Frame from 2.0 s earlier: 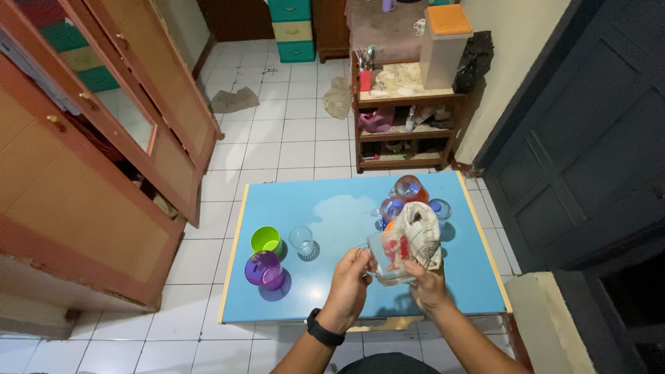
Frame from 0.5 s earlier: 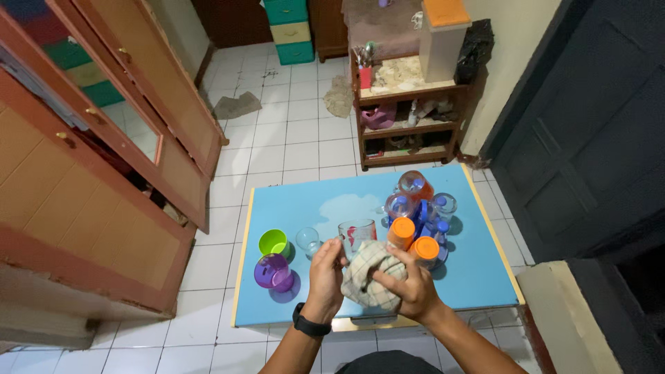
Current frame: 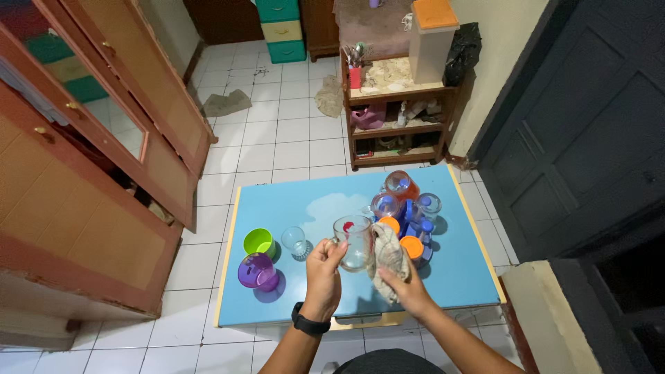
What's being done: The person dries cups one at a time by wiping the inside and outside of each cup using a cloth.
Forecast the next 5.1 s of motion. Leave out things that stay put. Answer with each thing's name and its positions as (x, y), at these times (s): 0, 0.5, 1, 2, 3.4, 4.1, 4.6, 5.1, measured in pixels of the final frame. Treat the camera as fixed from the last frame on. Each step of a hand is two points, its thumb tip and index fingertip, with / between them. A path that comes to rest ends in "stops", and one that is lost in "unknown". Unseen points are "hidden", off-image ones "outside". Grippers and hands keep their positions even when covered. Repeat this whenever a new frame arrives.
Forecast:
clear glass mug with red print: (353, 243) (369, 257) (366, 266) (350, 254) (345, 246) (377, 270) (407, 278) (380, 256)
off-white checked cloth: (389, 260) (386, 274) (382, 256) (379, 267) (359, 274) (408, 254) (406, 271) (412, 242)
left hand: (344, 243)/(330, 258) (363, 263)/(344, 271) (366, 272)/(350, 271) (325, 243)/(329, 262) (327, 243)/(330, 260) (355, 256)/(349, 276) (392, 276)/(374, 288) (351, 248)/(360, 256)
right hand: (382, 271)/(385, 248) (394, 261)/(375, 266) (381, 272)/(376, 262) (381, 282)/(384, 263) (368, 292)/(363, 271) (406, 261)/(397, 253) (415, 259)/(394, 260) (398, 265)/(399, 240)

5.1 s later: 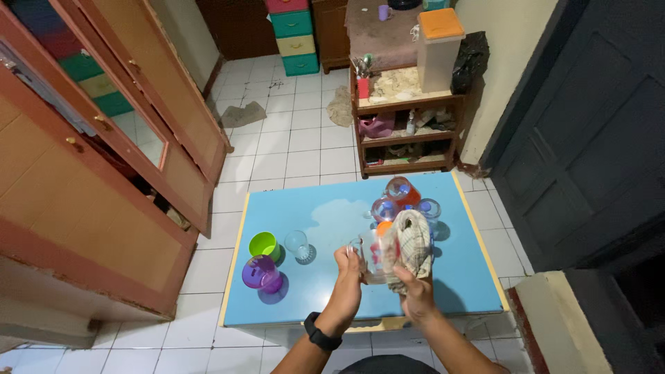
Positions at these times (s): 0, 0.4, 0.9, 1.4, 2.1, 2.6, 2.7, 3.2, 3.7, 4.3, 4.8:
clear glass mug with red print: (378, 258) (345, 258) (333, 263) (341, 260) (350, 252) (367, 258) (370, 262) (363, 266) (360, 266) (360, 261) (348, 253)
off-white checked cloth: (412, 245) (375, 256) (345, 249) (348, 247) (364, 284) (395, 270) (401, 257) (389, 256) (385, 255) (392, 262) (374, 258)
left hand: (349, 250)/(359, 257) (308, 240)/(317, 259) (307, 242)/(310, 261) (311, 245)/(316, 261) (319, 244)/(324, 261) (354, 246)/(351, 267) (359, 251)/(343, 270) (359, 262)/(339, 276) (365, 278)/(345, 283) (334, 248)/(341, 267) (329, 241)/(336, 258)
right hand: (397, 267)/(399, 243) (363, 276)/(384, 244) (350, 268)/(349, 246) (357, 264)/(354, 242) (369, 304)/(365, 281) (399, 263)/(384, 264) (406, 255)/(391, 254) (396, 258)/(381, 260) (378, 274)/(372, 270) (383, 263)/(387, 248) (376, 277)/(378, 252)

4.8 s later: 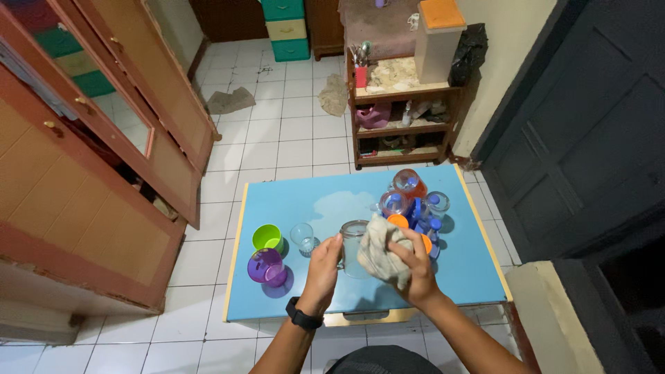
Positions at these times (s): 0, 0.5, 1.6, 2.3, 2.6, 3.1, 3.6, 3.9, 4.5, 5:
clear glass mug with red print: (356, 247) (358, 242) (359, 243) (406, 194) (413, 182) (412, 211) (388, 223) (352, 217) (332, 234) (331, 236)
off-white checked cloth: (383, 252) (375, 255) (394, 227) (423, 220) (458, 199) (435, 215) (421, 225) (375, 238) (345, 263) (359, 268)
left hand: (337, 235)/(344, 252) (343, 240)/(354, 254) (364, 270)/(336, 260) (390, 208)/(388, 200) (401, 198)/(397, 190) (394, 236)/(397, 230) (376, 247)/(363, 238) (347, 225)/(347, 230) (312, 230)/(327, 242) (312, 230)/(328, 239)
right hand: (385, 272)/(388, 246) (385, 272)/(376, 249) (396, 231)/(383, 226) (433, 209)/(405, 208) (447, 215)/(449, 197) (436, 230)/(437, 208) (425, 235)/(415, 223) (386, 260)/(379, 235) (352, 279)/(343, 258) (369, 286)/(359, 262)

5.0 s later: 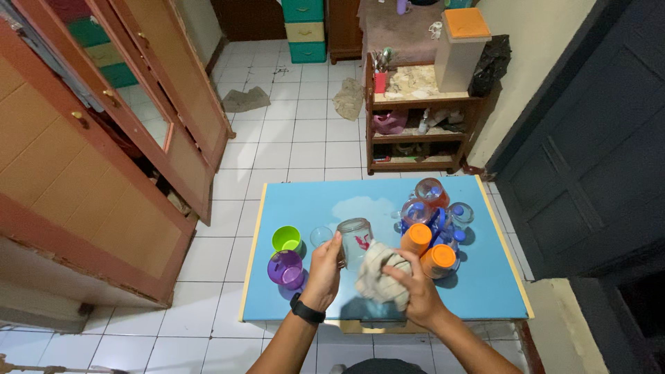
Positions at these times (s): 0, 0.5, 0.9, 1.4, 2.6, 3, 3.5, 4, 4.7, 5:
clear glass mug with red print: (355, 241) (373, 243) (386, 254) (407, 274) (368, 247) (377, 264) (372, 254) (359, 243) (375, 243) (382, 231)
off-white checked cloth: (382, 275) (407, 262) (413, 254) (409, 264) (389, 257) (394, 244) (390, 253) (376, 263) (391, 246) (411, 272)
left hand: (337, 234)/(352, 244) (357, 236)/(357, 256) (377, 249)/(365, 268) (413, 299)/(394, 289) (344, 245)/(352, 264) (349, 250)/(354, 271) (344, 243)/(351, 263) (333, 234)/(337, 251) (353, 232)/(355, 247) (351, 217)/(352, 234)
right hand: (391, 294)/(384, 269) (405, 275)/(406, 253) (410, 264)/(406, 251) (419, 264)/(398, 263) (399, 281)/(397, 254) (402, 268)/(400, 239) (395, 278)/(396, 247) (382, 287)/(379, 260) (392, 269)/(398, 241) (415, 296)/(418, 269)

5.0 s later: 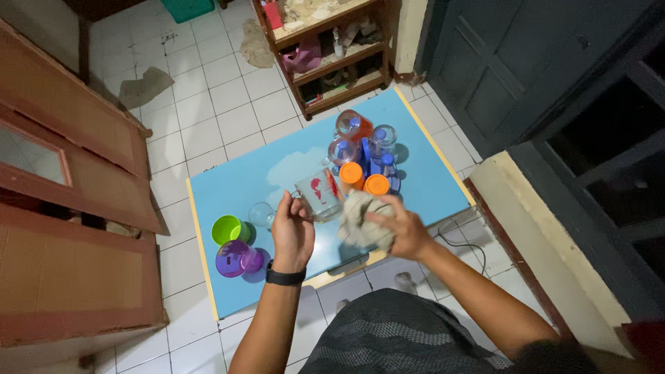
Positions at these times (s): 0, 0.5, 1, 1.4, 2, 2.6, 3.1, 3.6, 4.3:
clear glass mug with red print: (320, 194) (371, 179) (412, 180) (401, 166) (389, 156) (390, 164) (386, 169) (388, 165) (390, 165)
off-white checked cloth: (365, 220) (413, 193) (419, 206) stops
left hand: (283, 193)/(291, 210) (335, 172)/(341, 190) (375, 166)/(383, 178) (359, 165)/(365, 162) (391, 168)/(374, 151) (391, 173)/(376, 163) (395, 189)/(385, 169) (395, 194)/(381, 173) (289, 226)/(268, 212)
right hand: (376, 241)/(369, 216) (414, 224)/(414, 194) (411, 194)/(421, 161) (394, 180)/(405, 146) (386, 170)/(394, 139) (389, 177)/(395, 150) (386, 182)/(392, 156) (393, 172)/(392, 141) (287, 219)/(274, 198)

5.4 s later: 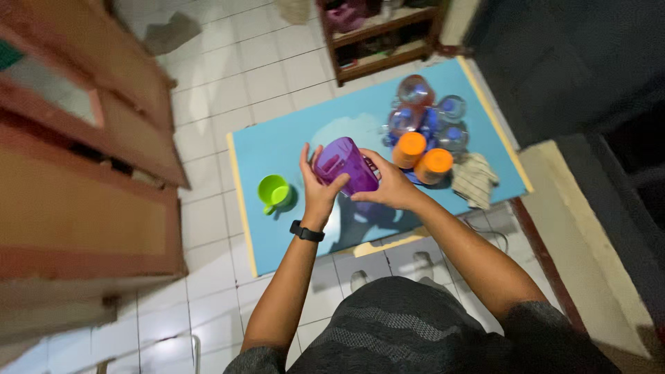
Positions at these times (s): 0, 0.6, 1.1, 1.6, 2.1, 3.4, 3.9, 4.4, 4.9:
off-white checked cloth: (473, 180) (469, 170) (506, 149) (428, 176) (398, 198) (399, 210) (400, 193) (395, 196) (390, 213)
purple plastic cup: (346, 169) (420, 161) (413, 172) (388, 172) (360, 195) (358, 195) (365, 197) (365, 209) (355, 219)
left hand: (345, 176)/(309, 147) (409, 150)/(408, 138) (401, 155)/(400, 150) (360, 158)/(374, 150) (339, 187)/(343, 171) (336, 188)/(347, 179) (345, 191)/(350, 178) (341, 201)/(350, 189) (360, 233)/(334, 192)
right hand: (356, 202)/(359, 151) (453, 193)/(460, 162) (495, 148)/(519, 129) (425, 193)/(433, 171) (405, 212)/(403, 191) (410, 222)/(402, 201) (401, 216)/(401, 190) (395, 218)/(391, 189) (381, 220)/(379, 201)

